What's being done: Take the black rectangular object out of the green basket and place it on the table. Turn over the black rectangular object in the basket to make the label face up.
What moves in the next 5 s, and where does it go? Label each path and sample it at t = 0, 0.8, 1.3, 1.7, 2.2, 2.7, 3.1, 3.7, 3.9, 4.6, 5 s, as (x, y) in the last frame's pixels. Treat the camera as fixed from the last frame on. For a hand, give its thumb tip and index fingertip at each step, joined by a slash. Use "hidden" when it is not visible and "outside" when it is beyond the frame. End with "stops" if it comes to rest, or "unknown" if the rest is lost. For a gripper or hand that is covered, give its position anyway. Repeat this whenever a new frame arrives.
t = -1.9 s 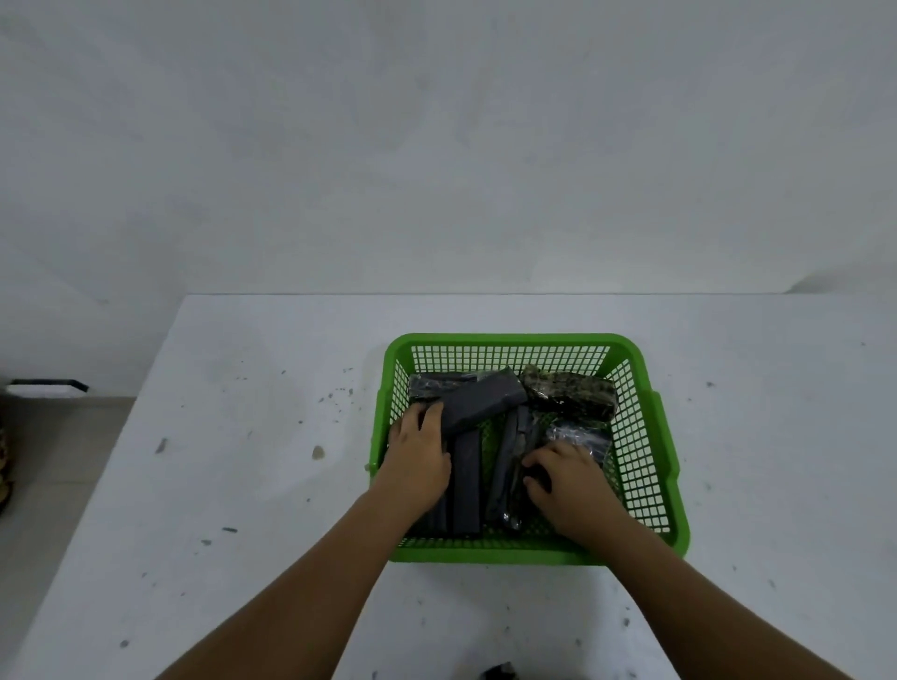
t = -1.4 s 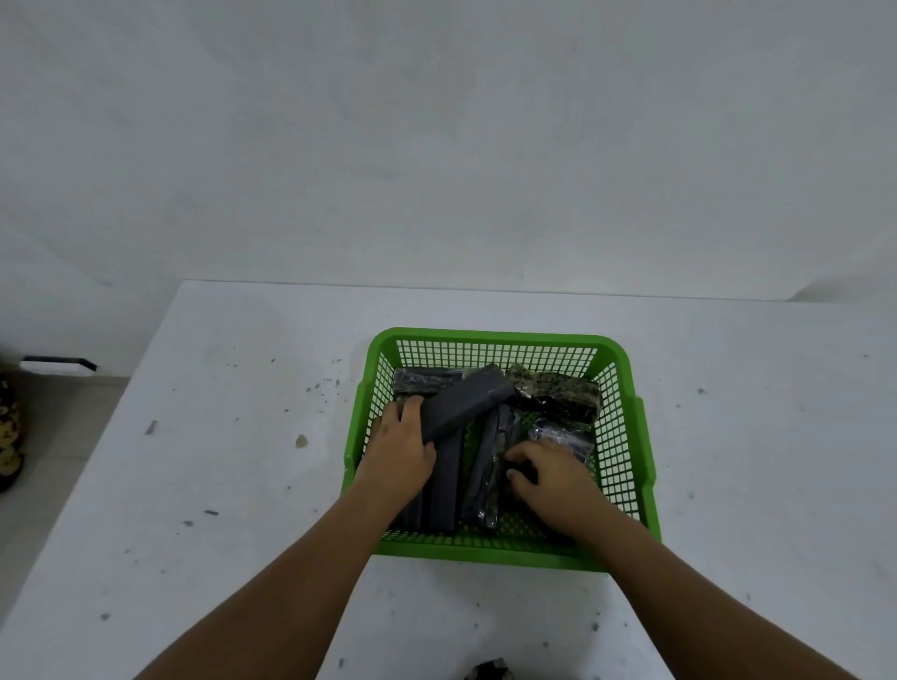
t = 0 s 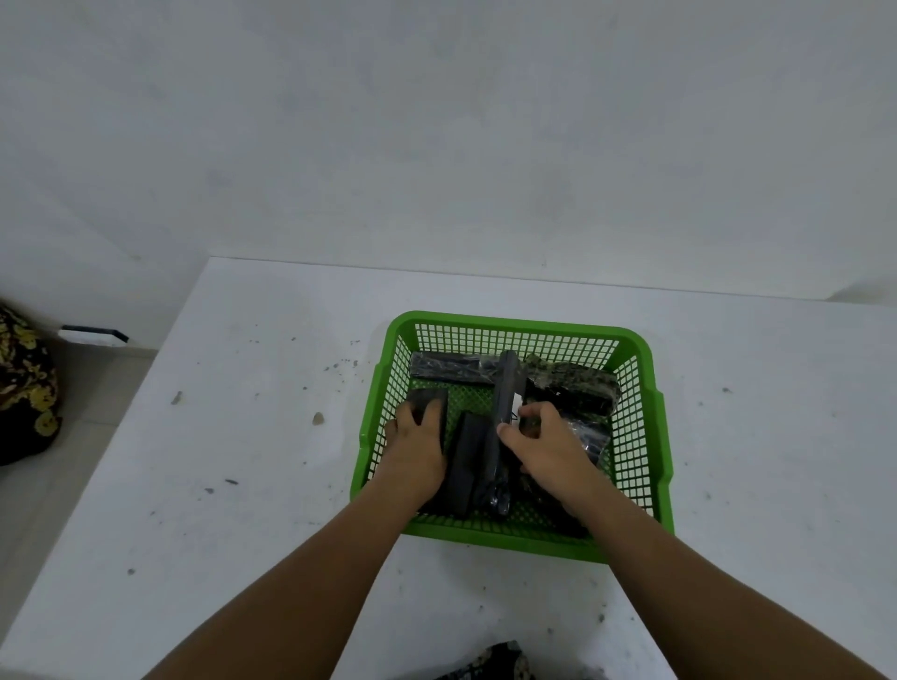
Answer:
long matte black bar: (506, 407) (504, 412) (501, 413) (549, 413) (722, 446) (683, 495) (699, 504) stops
black bar with white A label: (422, 421) (417, 413) (423, 417) (423, 422) (436, 455) stops
shorter black bar with white A label: (464, 461) (464, 461) (464, 461) (464, 461) (464, 461) (464, 461) (476, 448) (470, 439) (452, 426) (463, 452) (455, 434)
black bar with yellowish A label: (495, 484) (495, 484) (495, 484) (495, 484) (495, 484) (518, 444) (504, 456) stops
wide dark wrapped packet with A label: (551, 505) (551, 505) (551, 505) (551, 505) (551, 505) (551, 505) (551, 505) (583, 498) (580, 498) (573, 495) (573, 491)
left hand: (437, 454)/(438, 396) (426, 457)/(430, 412) (407, 471)/(416, 406) (446, 456)/(442, 418) (522, 487)/(514, 462) (518, 485)/(507, 443) (474, 463)/(465, 424) (476, 457)/(454, 411) (466, 446)/(443, 401) (474, 458)/(466, 410) (492, 425)/(480, 400)
right hand: (498, 421)/(516, 411) (496, 421)/(513, 413) (498, 420)/(511, 410) (571, 411)/(542, 411) (703, 447)/(728, 439) (682, 494)/(714, 488) (618, 459)/(613, 440) (553, 494)/(552, 478) stops

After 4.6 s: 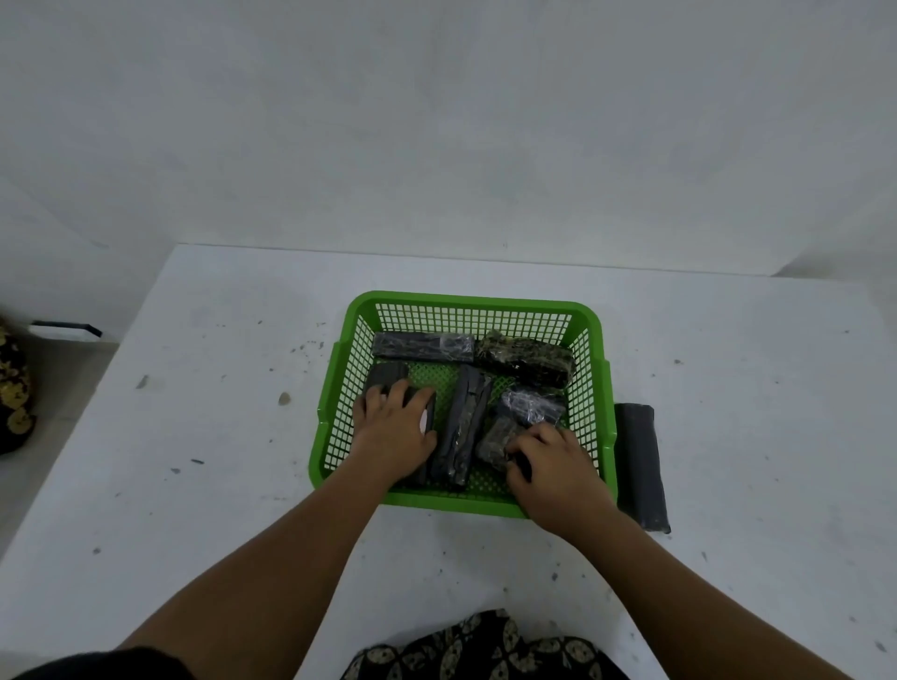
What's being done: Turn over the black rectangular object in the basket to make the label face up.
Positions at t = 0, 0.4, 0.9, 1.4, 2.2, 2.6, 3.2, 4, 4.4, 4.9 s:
shorter black bar with white A label: (423, 425) (402, 412) stops
black bar with yellowish A label: (461, 428) (461, 428) (474, 409) (459, 419) (461, 434) (456, 432) stops
wide dark wrapped packet with A label: (505, 446) (505, 445) (506, 445) (505, 445) (506, 445) (506, 446) (513, 432) (512, 474) stops
camouflage-patterned wrapped packet: (524, 359) (524, 359) (524, 359) (524, 359) (524, 359) (524, 359) (524, 359) (524, 359) (524, 359) (496, 355)
left hand: (435, 431)/(428, 386) (451, 397)/(440, 375) (476, 415)/(453, 383) (479, 416)/(467, 369) (479, 423)/(471, 376) (446, 436)/(446, 402) (434, 448)/(429, 427) (435, 458)/(431, 433) (441, 455)/(434, 430) (414, 378)/(428, 349)
right hand: (509, 458)/(508, 447) (508, 459)/(508, 446) (508, 459)/(507, 444) (508, 459)/(508, 446) (509, 457)/(510, 449) (510, 457)/(512, 443) (509, 458)/(513, 414) (501, 459)/(502, 436) (493, 443)/(501, 434) (502, 378)/(503, 343)

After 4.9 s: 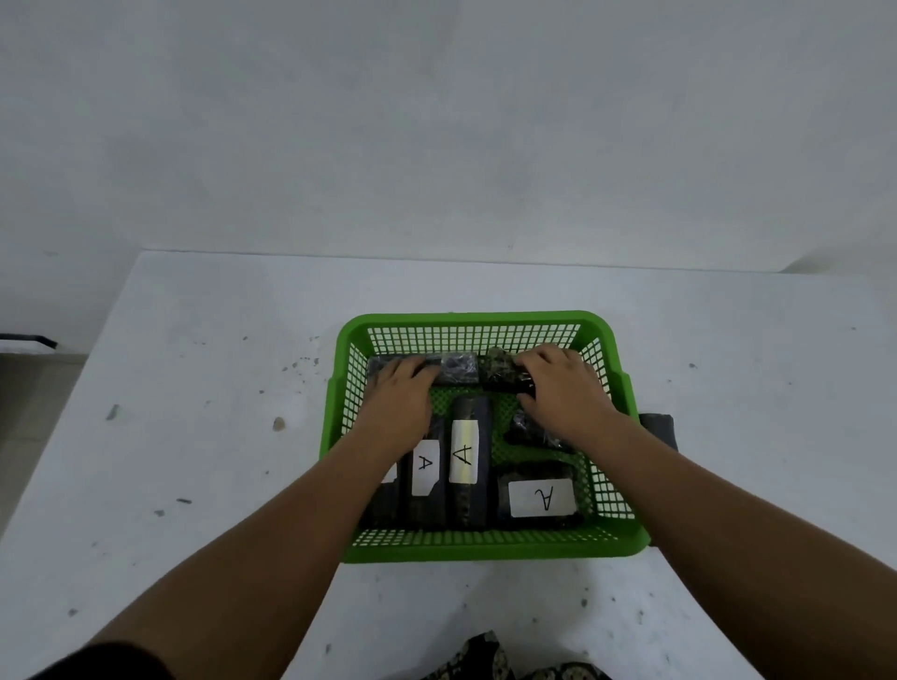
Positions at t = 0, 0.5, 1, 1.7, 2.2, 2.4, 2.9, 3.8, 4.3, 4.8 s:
small wrapped packet with B label: (533, 430) (533, 430) (533, 430) (533, 430) (533, 430) (533, 430) (529, 432) (526, 413) (522, 415) (536, 412)
camouflage-patterned wrapped packet: (513, 370) (515, 368) (514, 366) (516, 360) (522, 377) (520, 370) (531, 366) stops
left hand: (423, 396)/(436, 364) (429, 373)/(429, 356) (414, 379)/(427, 347) (398, 373)/(397, 350) (402, 384)/(398, 369) (402, 385)/(398, 379) (407, 389)/(407, 383) (470, 492)/(476, 430) stops
right hand: (518, 393)/(517, 354) (535, 387)/(521, 354) (522, 389)/(522, 351) (508, 376)/(522, 343) (518, 403)/(524, 351) (524, 391)/(522, 353) (543, 425)/(532, 417) (534, 412)/(527, 396) (533, 405)/(533, 396) (522, 508)/(516, 462)

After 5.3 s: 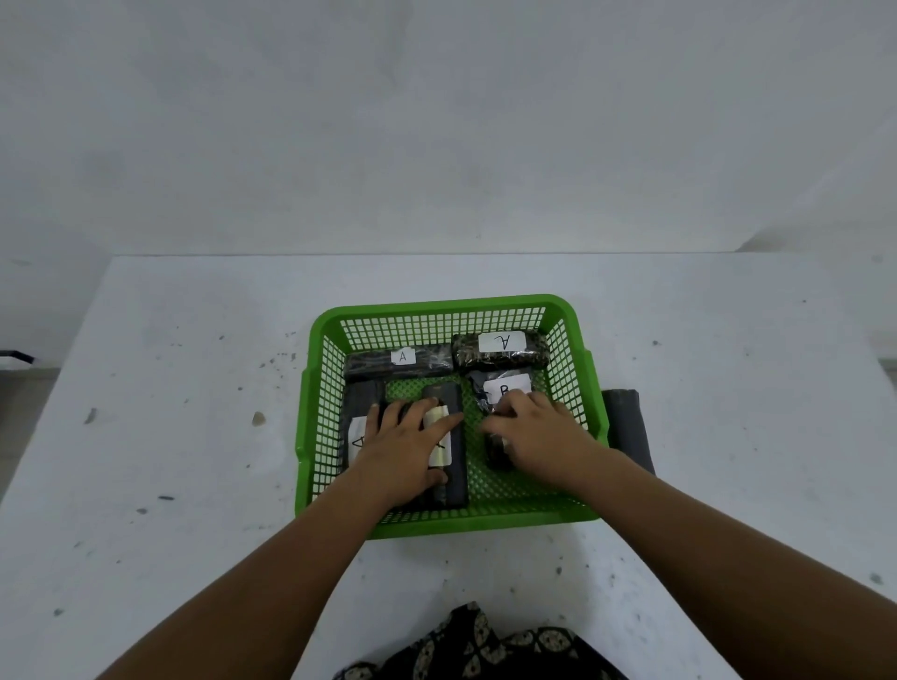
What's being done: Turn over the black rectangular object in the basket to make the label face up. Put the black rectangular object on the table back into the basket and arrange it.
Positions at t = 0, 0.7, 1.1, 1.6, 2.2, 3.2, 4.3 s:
long matte black bar: (626, 429) (626, 429) (626, 429) (626, 429) (625, 443) (515, 416) (479, 443)
wide dark wrapped packet with A label: (505, 446) (522, 454) (544, 473) (544, 473) (544, 473) (544, 473) hidden
small wrapped packet with B label: (505, 388) (505, 388) (499, 392) (511, 390) (526, 390) stops
left hand: (448, 472)/(458, 408) (448, 471)/(455, 409) (447, 470)/(454, 409) (452, 460)/(453, 409) (496, 457)/(493, 420) (446, 450)/(451, 410) (435, 439)/(440, 402)
right hand: (508, 445)/(481, 419) (504, 454)/(517, 406) (502, 415)/(493, 387) (500, 403)/(503, 381) (601, 460)/(623, 424) (518, 398)/(527, 366) (484, 432)/(496, 403)

